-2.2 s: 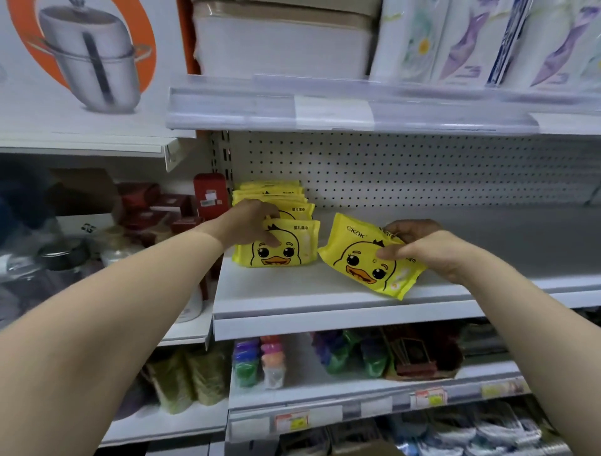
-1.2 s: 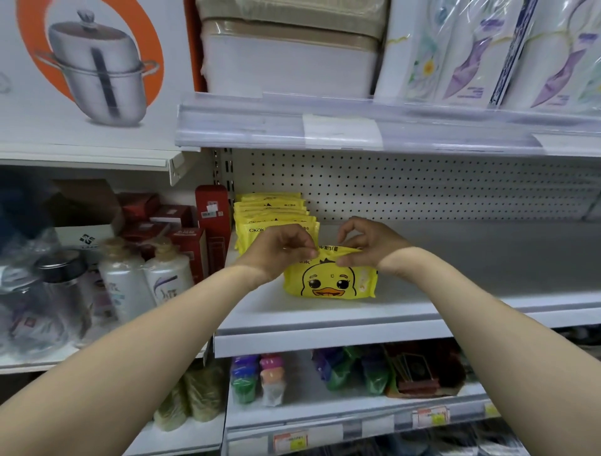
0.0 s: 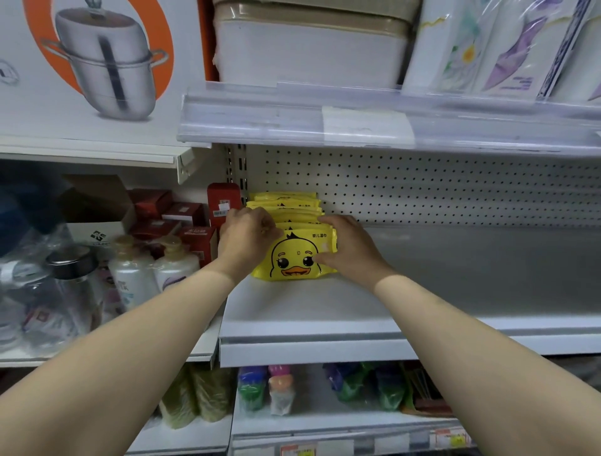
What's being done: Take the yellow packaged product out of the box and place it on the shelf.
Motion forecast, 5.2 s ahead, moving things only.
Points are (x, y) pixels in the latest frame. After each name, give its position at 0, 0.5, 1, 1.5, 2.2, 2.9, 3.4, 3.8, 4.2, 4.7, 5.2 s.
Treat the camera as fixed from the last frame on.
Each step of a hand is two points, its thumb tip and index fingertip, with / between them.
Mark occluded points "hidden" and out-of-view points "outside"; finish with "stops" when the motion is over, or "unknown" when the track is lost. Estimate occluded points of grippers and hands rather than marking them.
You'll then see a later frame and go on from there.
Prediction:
yellow duck wipes pack: hidden hidden outside outside outside outside outside (373, 365) (304, 290) (293, 266) (291, 264)
yellow duck wipes pack: hidden hidden outside outside outside outside outside (508, 354) (454, 269) (417, 265) (417, 280)
left hand: (281, 229)/(271, 227) (316, 284)/(295, 260) outside outside outside outside outside (381, 376)/(365, 353) (320, 292)/(298, 255) (296, 266)/(293, 232) (401, 255)/(392, 224)
right hand: (315, 260)/(320, 220) (369, 298)/(366, 249) outside/(404, 437) outside outside outside outside (510, 381)/(498, 348) (456, 283)/(456, 265) (423, 273)/(423, 252) (423, 286)/(412, 252)

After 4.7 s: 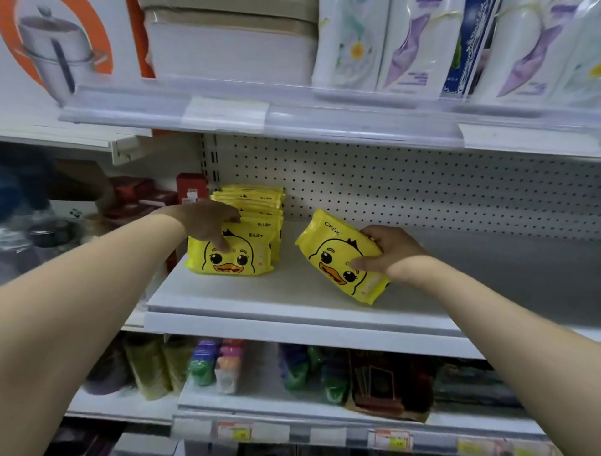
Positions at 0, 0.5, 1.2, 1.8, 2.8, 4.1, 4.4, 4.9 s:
yellow duck wipes pack: (343, 257) (338, 270) (350, 267) (342, 250) (313, 211) (303, 222) stops
left hand: (230, 249)/(237, 220) (310, 243)/(314, 214) (337, 252)/(338, 243) (333, 250)/(323, 234) (310, 207)/(295, 185) outside/(217, 395) outside outside
right hand: (349, 264)/(353, 245) (342, 276)/(341, 244) (366, 258)/(372, 246) (355, 235)/(356, 220) (325, 211)/(332, 187) outside/(313, 394) outside outside

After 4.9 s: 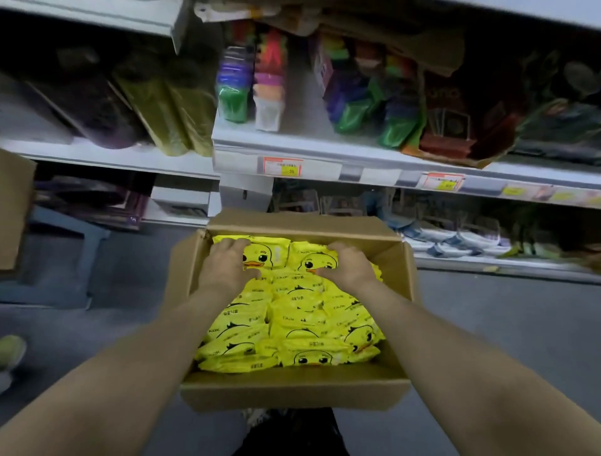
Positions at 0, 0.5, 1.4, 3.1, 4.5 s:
yellow duck wipes pack: (254, 254) (252, 253) (392, 94) outside hidden
yellow duck wipes pack: (316, 260) (311, 257) (475, 169) outside outside
left hand: (260, 272)/(247, 241) (250, 263)/(242, 247) (394, 126)/(383, 109) outside outside
right hand: (315, 271)/(329, 247) (319, 271)/(326, 259) (475, 177)/(459, 178) outside outside

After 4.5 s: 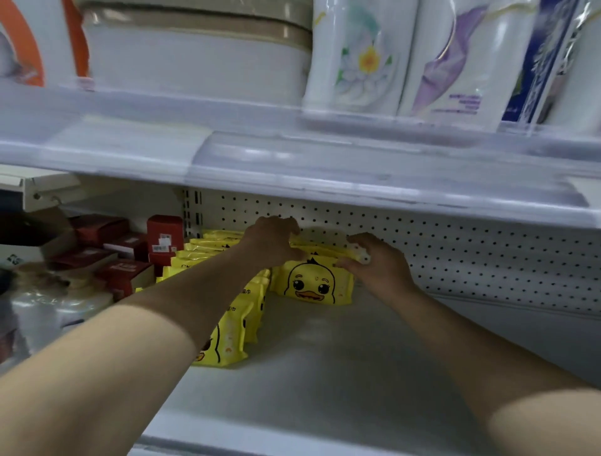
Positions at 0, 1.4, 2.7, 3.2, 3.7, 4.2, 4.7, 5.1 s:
yellow duck wipes pack: (315, 276) (320, 265) stops
yellow duck wipes pack: hidden hidden outside outside outside outside (257, 453) (319, 346)
yellow duck wipes pack: hidden hidden outside outside hidden outside outside (455, 404)
left hand: (308, 253)/(297, 232) outside outside outside outside outside outside/(275, 363) (326, 344)/(329, 305)
right hand: (338, 260)/(347, 240) outside outside outside outside outside outside/(444, 453) (437, 404)/(441, 365)

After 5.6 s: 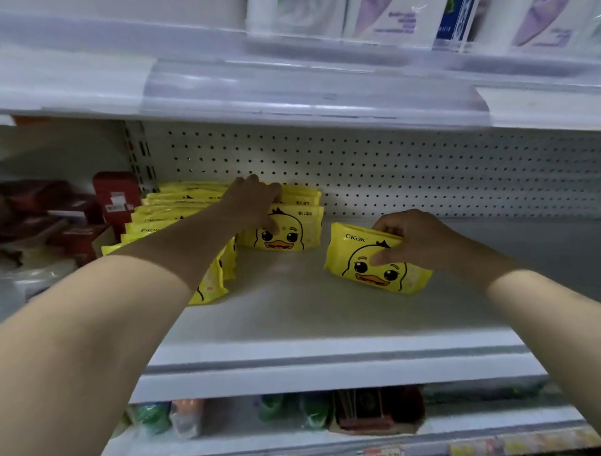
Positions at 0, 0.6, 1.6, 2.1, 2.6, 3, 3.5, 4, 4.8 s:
yellow duck wipes pack: (377, 260) (318, 243) (294, 226) stops
left hand: (281, 234)/(275, 199) (275, 193)/(258, 170) (194, 326)/(170, 278) outside outside outside outside outside outside
right hand: (370, 264)/(371, 245) (311, 247)/(307, 226) (269, 328)/(296, 264) outside outside outside outside outside outside

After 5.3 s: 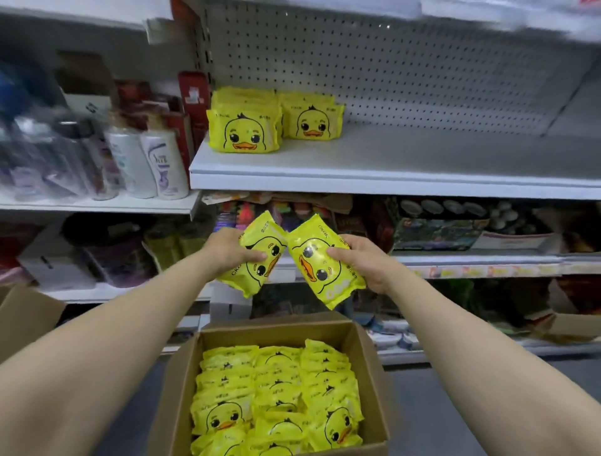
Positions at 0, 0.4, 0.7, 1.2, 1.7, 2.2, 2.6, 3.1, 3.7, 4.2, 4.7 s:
yellow duck wipes pack: (254, 254) (283, 183) (306, 154) (311, 142) (318, 127) (319, 123) (324, 106) (324, 106) hidden hidden hidden
yellow duck wipes pack: (324, 260) (338, 218) (349, 196) (371, 159) (366, 153) (365, 150) (366, 151) (351, 152) (314, 135) stops
left hand: (269, 257)/(255, 254) (297, 189)/(282, 184) (320, 161)/(299, 148) (321, 141)/(312, 118) (317, 133)/(320, 111) (328, 125)/(324, 102) (355, 135)/(355, 129) (340, 132)/(333, 130) (308, 137)/(299, 104) (296, 131)/(279, 102) (269, 235)/(249, 210)
right hand: (327, 253)/(322, 249) (338, 209)/(339, 197) (354, 191)/(353, 169) (375, 159)/(371, 145) (369, 149)/(364, 129) (369, 145)/(362, 123) (383, 144)/(387, 130) (371, 136)/(373, 135) (322, 139)/(333, 117) (330, 139)/(339, 116) (303, 232)/(313, 204)

